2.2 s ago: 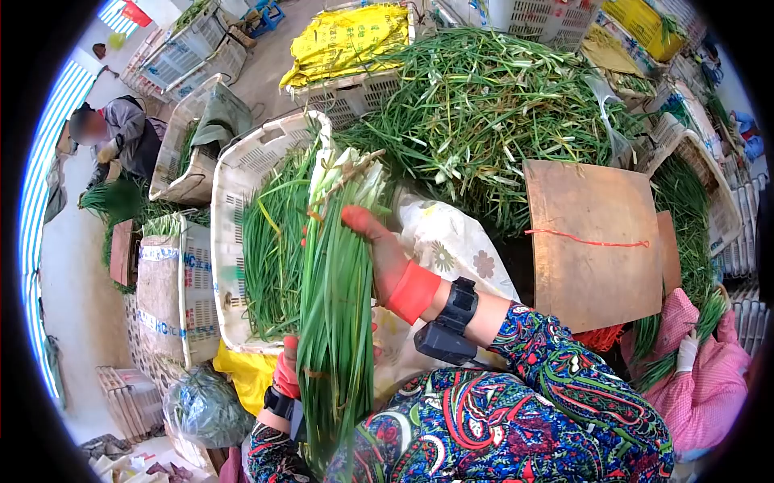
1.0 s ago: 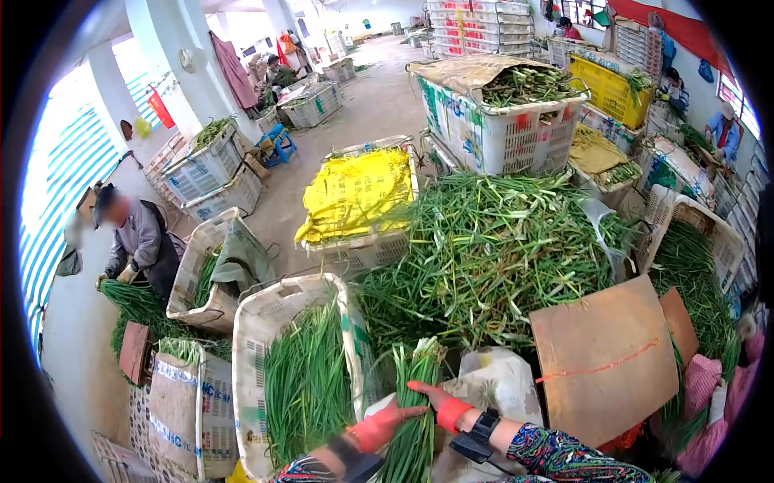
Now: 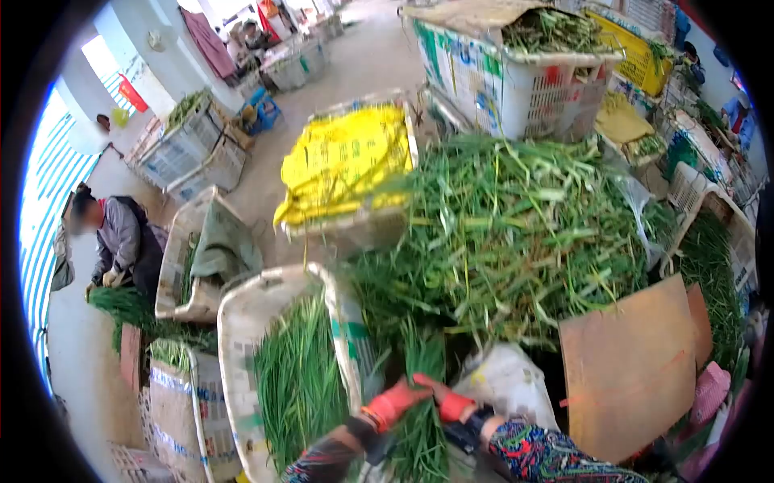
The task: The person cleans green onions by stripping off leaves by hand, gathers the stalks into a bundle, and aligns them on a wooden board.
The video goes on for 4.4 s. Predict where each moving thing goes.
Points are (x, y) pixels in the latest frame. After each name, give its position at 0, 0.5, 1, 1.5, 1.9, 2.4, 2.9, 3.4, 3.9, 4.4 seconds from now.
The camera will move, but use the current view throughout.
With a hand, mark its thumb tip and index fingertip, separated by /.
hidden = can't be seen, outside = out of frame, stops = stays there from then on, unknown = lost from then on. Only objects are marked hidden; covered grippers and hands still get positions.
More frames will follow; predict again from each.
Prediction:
bunch of green onions: (421, 411) (356, 442) (377, 479) (382, 477) (384, 474) (383, 472) (384, 474) (384, 472) (380, 468) (378, 464)
left hand: (431, 392)/(416, 375) outside outside outside outside outside stops
right hand: (421, 375)/(410, 377) (396, 440)/(366, 428) (452, 371)/(436, 368) (431, 449)/(421, 419) (424, 398)/(430, 393) (442, 425)/(428, 409) (489, 294)/(479, 285) (422, 421)/(422, 412) (496, 321)/(497, 336) (419, 398)/(419, 408)

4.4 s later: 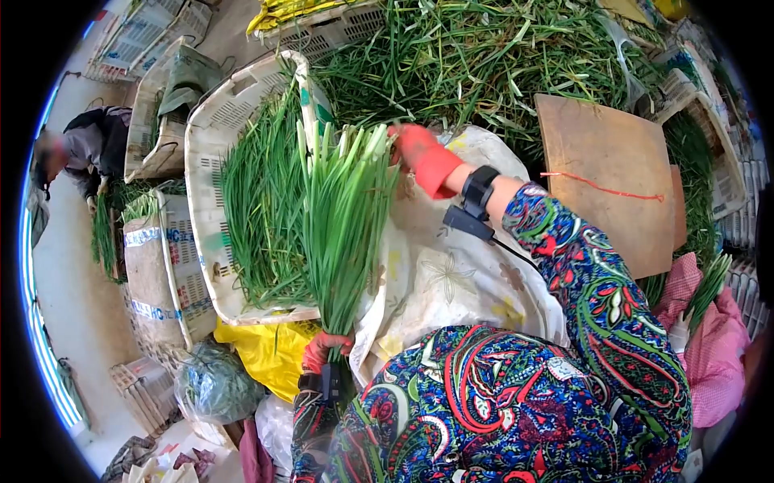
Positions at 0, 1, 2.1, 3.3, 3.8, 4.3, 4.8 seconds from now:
left hand: (347, 341)/(346, 346) (347, 341)/(345, 345) (342, 338)/(344, 344) (343, 342)/(344, 346) (341, 339)/(339, 336) (336, 336)/(334, 330) (342, 333)/(341, 330)
right hand: (390, 131)/(389, 149) (459, 28)/(444, 18) (470, 17)/(461, 30) (372, 187)/(373, 185) (426, 47)/(417, 38) (348, 162)/(352, 158) (412, 19)/(409, 13)

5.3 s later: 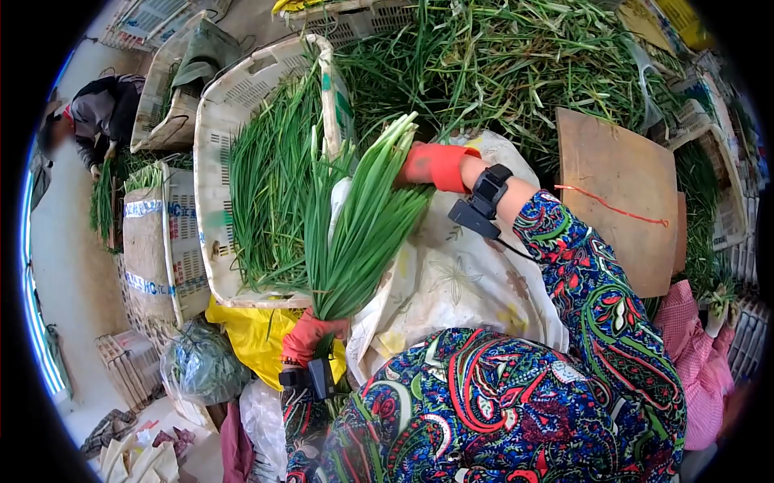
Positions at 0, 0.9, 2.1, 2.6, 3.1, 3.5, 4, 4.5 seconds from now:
bunch of green onions: (359, 229) (353, 231) (361, 230) (358, 230) (355, 224) (354, 224) (360, 220) (293, 207)
left hand: (345, 324)/(343, 321) (346, 330)/(343, 331) (343, 332)/(340, 333) (340, 332)/(339, 336) (344, 327)/(339, 334) (337, 326)/(336, 330) (339, 331)/(339, 332) (227, 297)/(229, 280)
right hand: (395, 178)/(394, 165) (386, 185)/(399, 192) (469, 42)/(461, 37) (407, 174)/(414, 168) (510, 37)/(506, 30) (418, 180)/(411, 187) (393, 141)/(390, 147) (490, 25)/(481, 21)

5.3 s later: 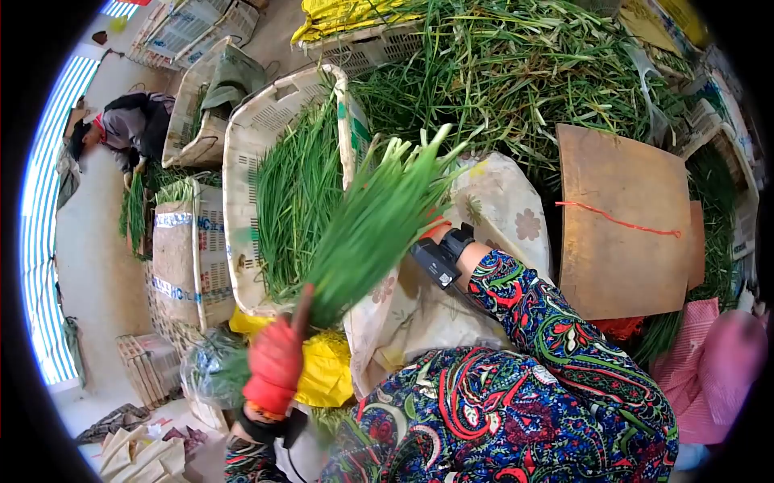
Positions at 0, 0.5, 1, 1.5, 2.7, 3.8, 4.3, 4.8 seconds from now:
bunch of green onions: (373, 229) (386, 273) (392, 298) (397, 299) (387, 290) (388, 290) (392, 285) (403, 296)
left hand: (283, 334)/(306, 288) (338, 295)/(356, 264) (353, 331)/(378, 322) (344, 339)/(372, 330) (342, 335)/(363, 324) (350, 343)/(380, 313) (356, 338)/(383, 309) (370, 327)/(390, 306)
right hand: (391, 179)/(358, 183) (386, 196)/(350, 191) (415, 185)/(414, 201) (533, 54)/(518, 71) (553, 88)/(524, 117) (395, 237)/(393, 226) (469, 22)/(458, 7) (370, 259)/(357, 263)

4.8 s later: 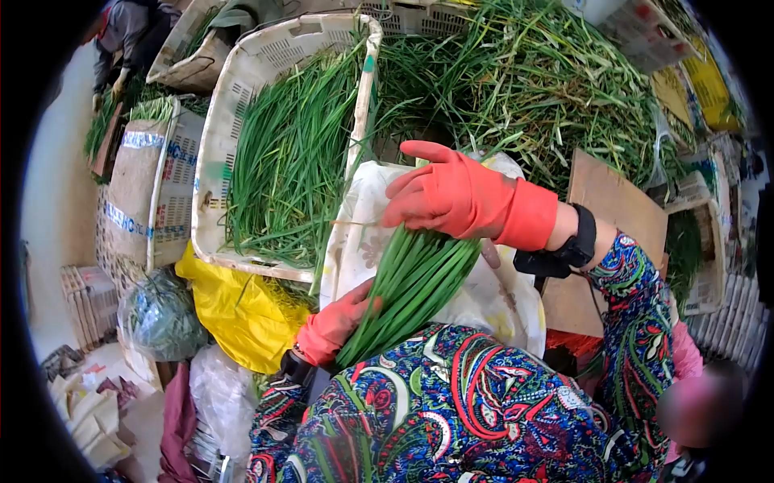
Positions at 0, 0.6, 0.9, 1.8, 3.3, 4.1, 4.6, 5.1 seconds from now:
bunch of green onions: (417, 272) (417, 265) (425, 263) (402, 267) (393, 264) (387, 261) (374, 259) (383, 262)
left hand: (379, 300)/(394, 279) (392, 309)/(403, 279) (382, 302)/(403, 279) (367, 322)/(389, 289) (351, 315)/(386, 295) (346, 324)/(377, 293) (340, 314)/(378, 285) (348, 335)/(383, 300)
right hand: (409, 223)/(392, 225) (514, 22)/(504, 4) (444, 124)/(425, 92) (442, 228)/(422, 230) (422, 196)/(397, 173) (603, 54)/(598, 50) (430, 253)/(421, 241) (507, 41)/(485, 37)

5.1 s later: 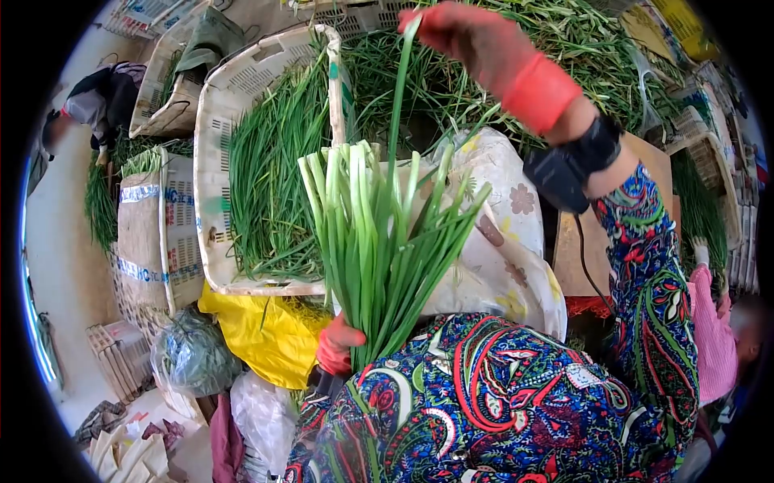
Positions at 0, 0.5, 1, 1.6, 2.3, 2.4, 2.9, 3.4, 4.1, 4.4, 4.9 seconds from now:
bunch of green onions: (377, 263) (360, 255) (401, 233) (372, 207) (305, 231) (316, 231) (310, 243) (322, 244) (633, 98) (675, 212) (610, 243)
left hand: (355, 340)/(386, 300) (337, 332)/(367, 295) (403, 281)/(370, 227) (368, 282)/(318, 211) (313, 275)/(350, 265) (327, 286)/(357, 278) (346, 320)/(349, 297) (339, 364)/(351, 348) (261, 270)/(276, 229) (282, 233)/(295, 210) (310, 224)/(310, 206)
right hand: (437, 15)/(415, 18) (493, 99)/(460, 134) (414, 112)/(385, 105) (388, 33)/(362, 21) (344, 339)/(321, 333) (352, 345)/(329, 337) (350, 335)/(314, 343) (333, 302)/(283, 330) (638, 101)/(622, 46) (667, 189)/(685, 166) (598, 167)/(610, 141)

